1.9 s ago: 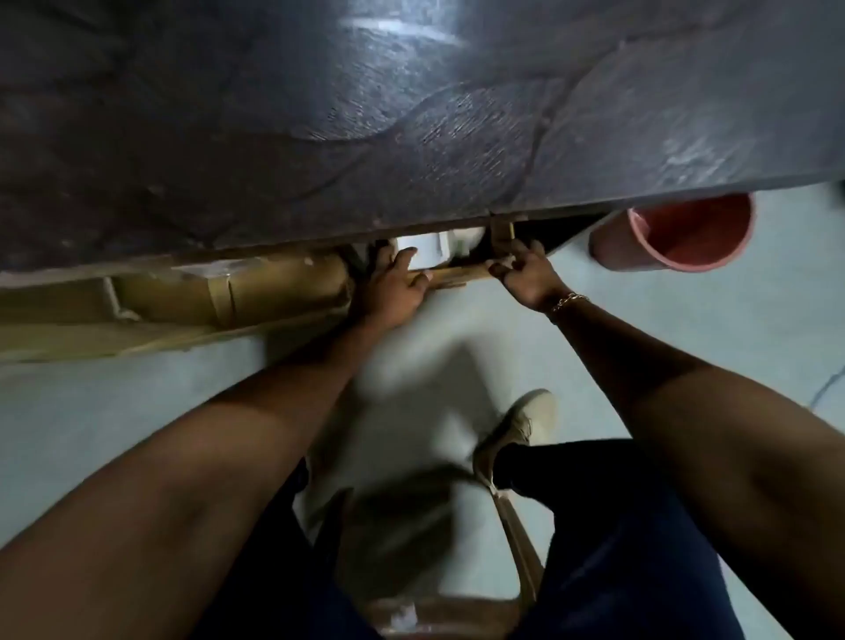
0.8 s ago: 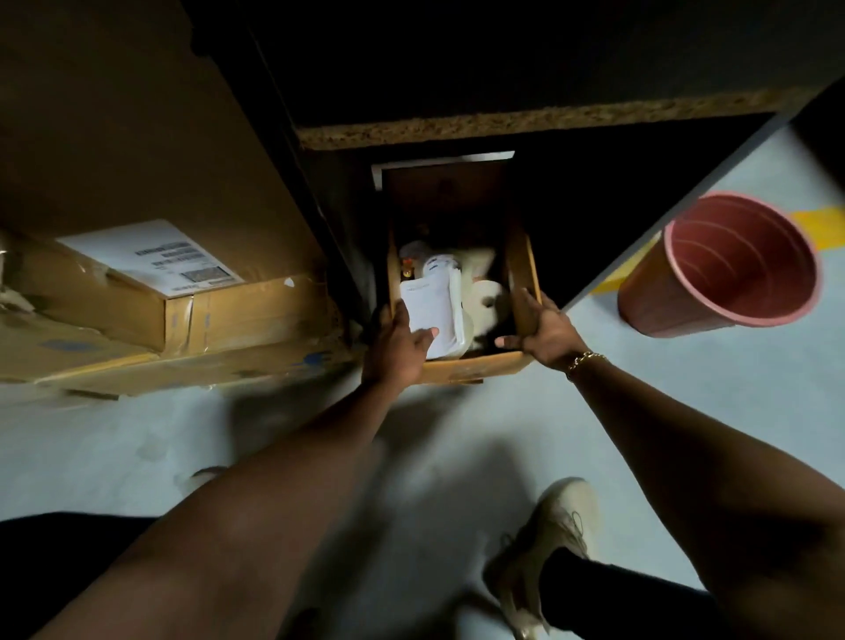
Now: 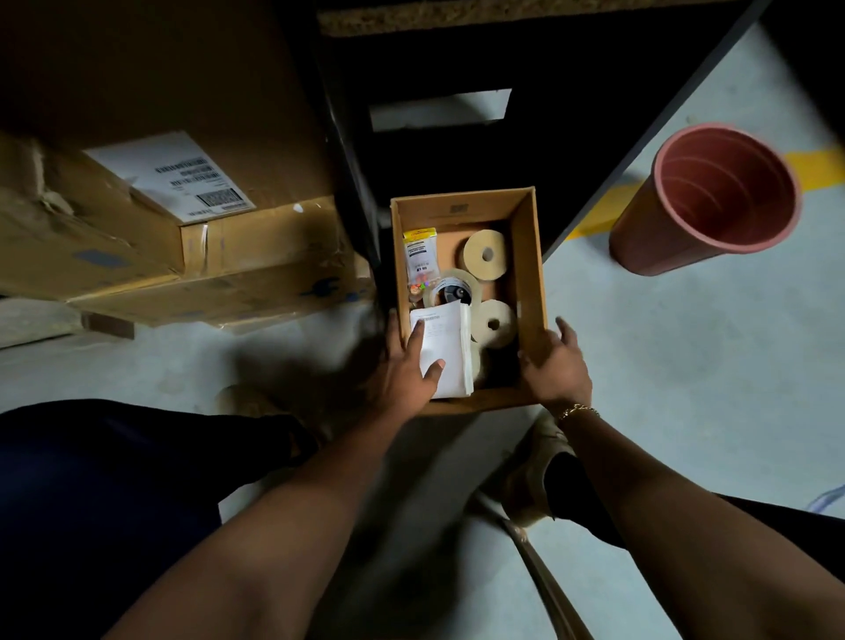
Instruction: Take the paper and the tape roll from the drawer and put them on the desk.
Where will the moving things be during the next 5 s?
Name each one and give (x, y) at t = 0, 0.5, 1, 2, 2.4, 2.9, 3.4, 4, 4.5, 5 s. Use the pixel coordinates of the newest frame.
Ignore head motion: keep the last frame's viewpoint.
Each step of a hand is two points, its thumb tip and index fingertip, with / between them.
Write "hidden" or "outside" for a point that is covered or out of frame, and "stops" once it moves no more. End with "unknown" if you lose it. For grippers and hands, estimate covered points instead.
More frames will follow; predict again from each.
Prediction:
clear tape roll with printed white core: (454, 292) (454, 292) (454, 292) (454, 292) (454, 292) (454, 292) (454, 292) (454, 292) (452, 296) (494, 316)
left hand: (441, 361)/(418, 320) (442, 346)/(419, 301) (447, 345)/(426, 304) unknown
right hand: (521, 353)/(539, 331) (453, 358)/(453, 343) (453, 350)/(441, 343) unknown

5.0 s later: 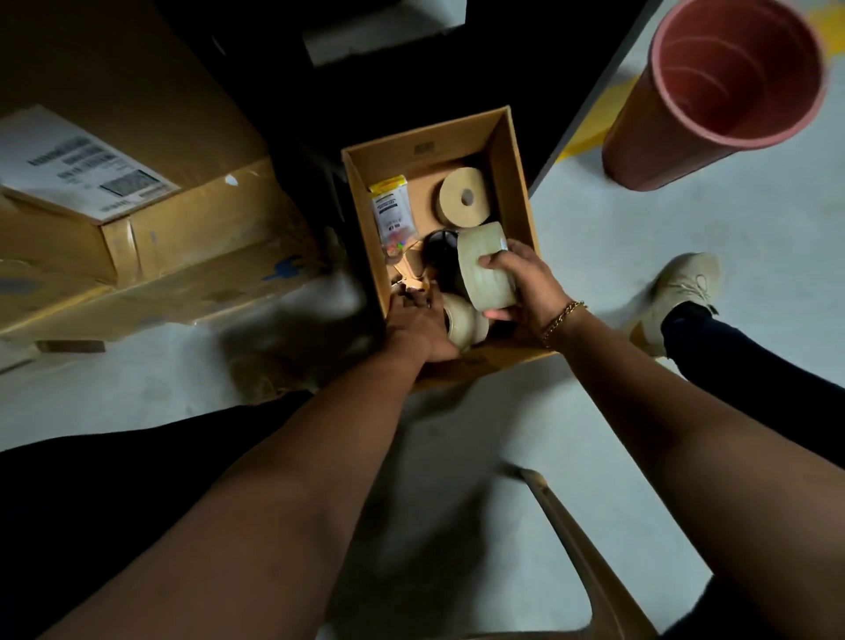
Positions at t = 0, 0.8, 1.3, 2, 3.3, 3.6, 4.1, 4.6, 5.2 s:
clear tape roll with brown core: (452, 321) (397, 257) hidden hidden hidden hidden hidden hidden hidden
clear tape roll with printed white core: (485, 267) (538, 229) hidden hidden hidden hidden hidden hidden hidden
white label roll: hidden (463, 340) (463, 340) (463, 340) (445, 317) (446, 314) (451, 308) (550, 259) (603, 259)
white label roll: (483, 274) (483, 274) (483, 274) (483, 274) (483, 274) (483, 274) (483, 274) (471, 306) (480, 280)
left hand: (457, 348)/(433, 277) (441, 339)/(381, 174) unknown
right hand: (479, 261)/(485, 247) (515, 298)/(581, 143) unknown

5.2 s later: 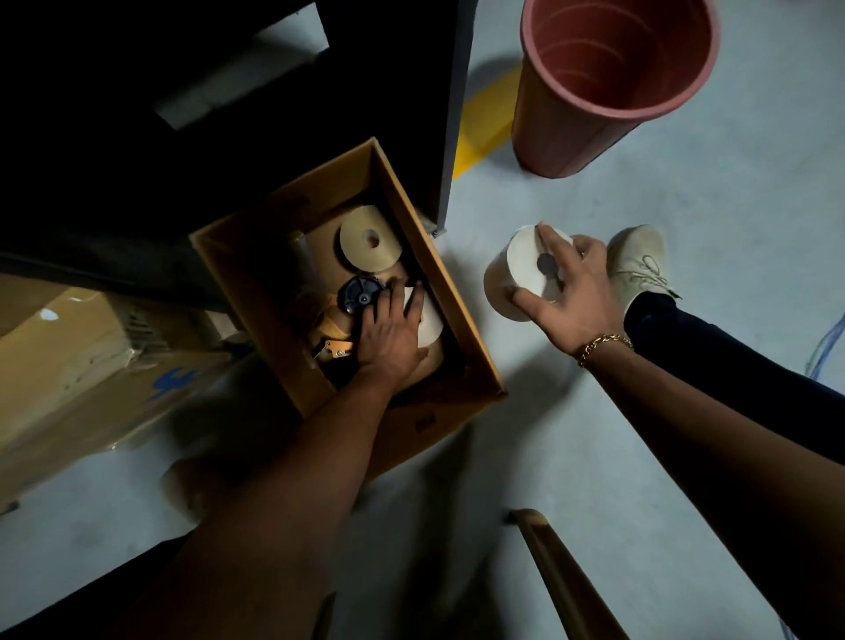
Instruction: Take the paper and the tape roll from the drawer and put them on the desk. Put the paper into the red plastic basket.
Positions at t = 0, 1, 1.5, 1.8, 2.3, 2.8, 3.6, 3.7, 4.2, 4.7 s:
white label roll: (531, 273) (582, 282) hidden hidden hidden hidden hidden hidden hidden hidden
white label roll: (416, 317) (376, 308) hidden hidden hidden hidden hidden hidden hidden hidden
left hand: (429, 350)/(414, 281) (414, 433)/(350, 254) unknown
right hand: (515, 293)/(545, 227) (579, 341)/(616, 200) unknown

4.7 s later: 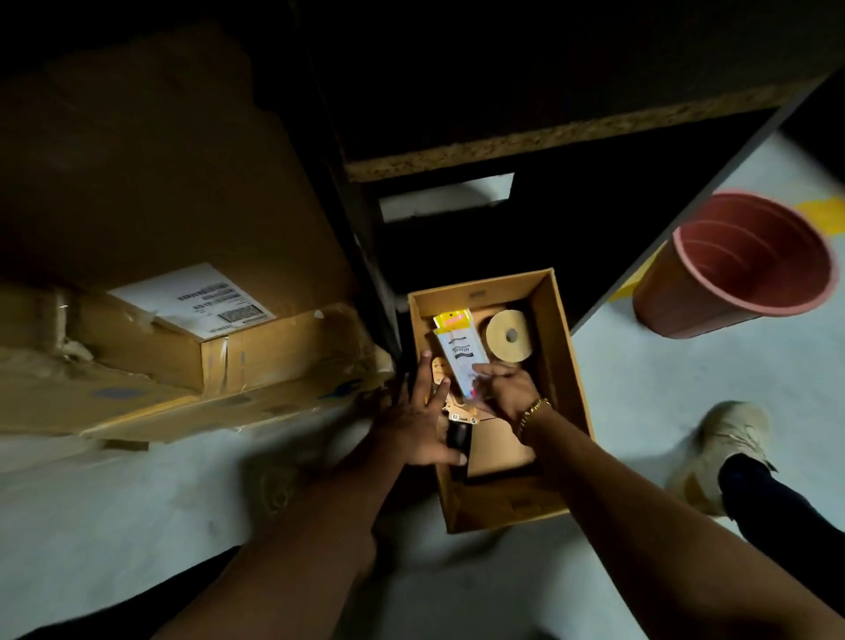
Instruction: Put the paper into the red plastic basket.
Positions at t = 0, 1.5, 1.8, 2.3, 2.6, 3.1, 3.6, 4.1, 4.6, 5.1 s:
open cardboard box drawer: (502, 396) (502, 396) (502, 396) (502, 396) (500, 388) (497, 369) (480, 298) (482, 298) hidden hidden
plastic packets with yellow headers: (462, 352) outside outside stops

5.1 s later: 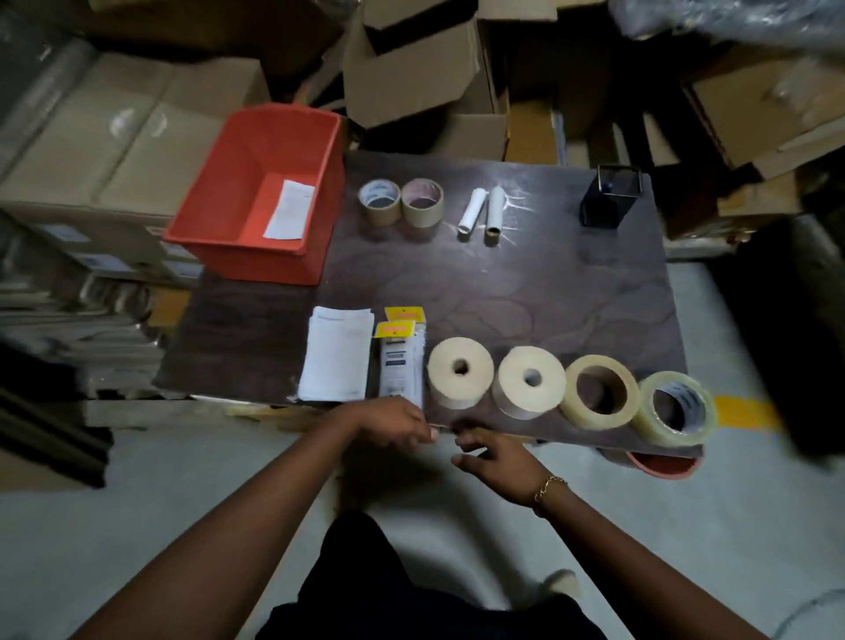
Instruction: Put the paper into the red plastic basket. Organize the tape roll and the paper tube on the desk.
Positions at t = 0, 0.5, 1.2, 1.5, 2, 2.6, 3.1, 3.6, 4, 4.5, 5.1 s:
stack of white papers: (337, 355) (335, 354) (333, 339) (332, 316) (344, 334) (268, 172) (285, 208) stops
left hand: (438, 433)/(428, 442) (303, 350)/(305, 350) (289, 351)/(314, 334) (281, 318)/(308, 321) (286, 341)/(308, 340) (233, 185)/(255, 169) (268, 220)/(284, 215) (261, 177)/(270, 161) (341, 173)/(347, 157) (379, 205)/(375, 175) (395, 203)/(379, 167)
right hand: (454, 458)/(455, 447) (343, 366)/(350, 359) (350, 353)/(331, 343) (339, 332)/(320, 325) (334, 356)/(330, 350) (274, 188)/(290, 155) (274, 217)/(305, 197) (259, 180)/(274, 155) (375, 202)/(382, 181) (398, 202)/(414, 177) (413, 206)/(425, 165)

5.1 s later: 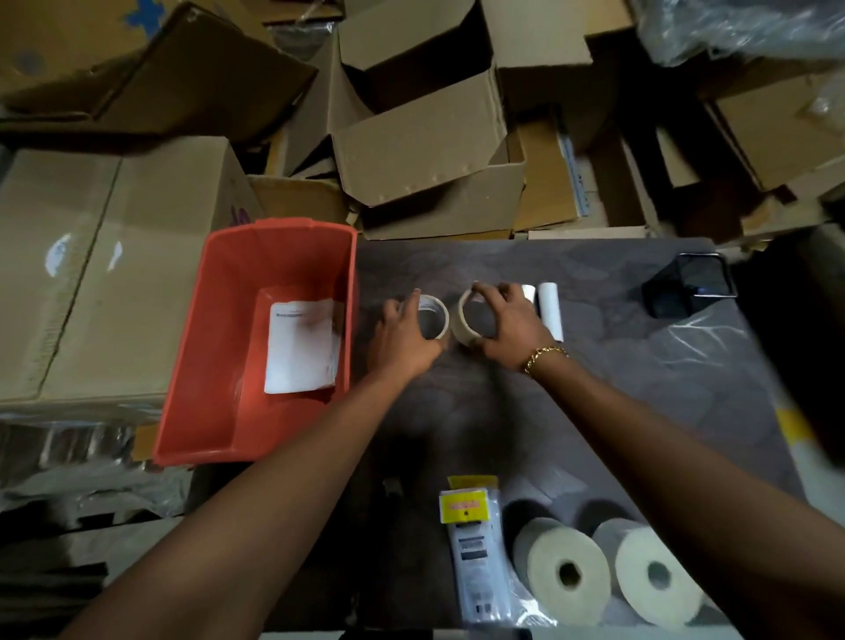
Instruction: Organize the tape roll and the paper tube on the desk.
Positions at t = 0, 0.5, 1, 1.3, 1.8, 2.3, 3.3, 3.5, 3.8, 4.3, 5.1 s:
clear tape roll with brown core: (727, 560) (727, 560) (727, 560) (730, 563) (761, 511) (436, 328) (398, 310) stops
clear tape roll with printed white core: (816, 574) (816, 574) (816, 574) (816, 574) (841, 517) (513, 325) (471, 308) stops
thin brown tape roll with white core: (425, 319) (663, 438) (701, 463) stops
thin beige tape roll: (477, 315) (735, 442) (773, 477) (783, 471) stops
white paper tube: (528, 296) hidden hidden hidden hidden hidden (523, 304) (519, 303) (535, 334) (671, 403) (720, 526)
white paper tube: (551, 311) (551, 311) (551, 311) (551, 311) (551, 311) (551, 311) (549, 305) (548, 305) (561, 332) (717, 406) (775, 541)
left hand: (447, 340)/(416, 289) (726, 489)/(686, 412) (794, 550)/(766, 475) outside/(779, 533) (817, 583)/(793, 456) (465, 361)/(431, 282) (545, 348)/(547, 321) (549, 347)/(542, 323) (566, 379)/(559, 356) (745, 478)/(719, 450) (807, 625)/(770, 591)
right hand: (471, 342)/(476, 284) (749, 479)/(771, 413) (810, 526)/(824, 464) (827, 636)/(827, 531) outside (509, 367)/(521, 283) (547, 329)/(548, 317) (550, 334)/(542, 317) (568, 359)/(558, 350) (737, 466)/(716, 435) (802, 591)/(770, 582)

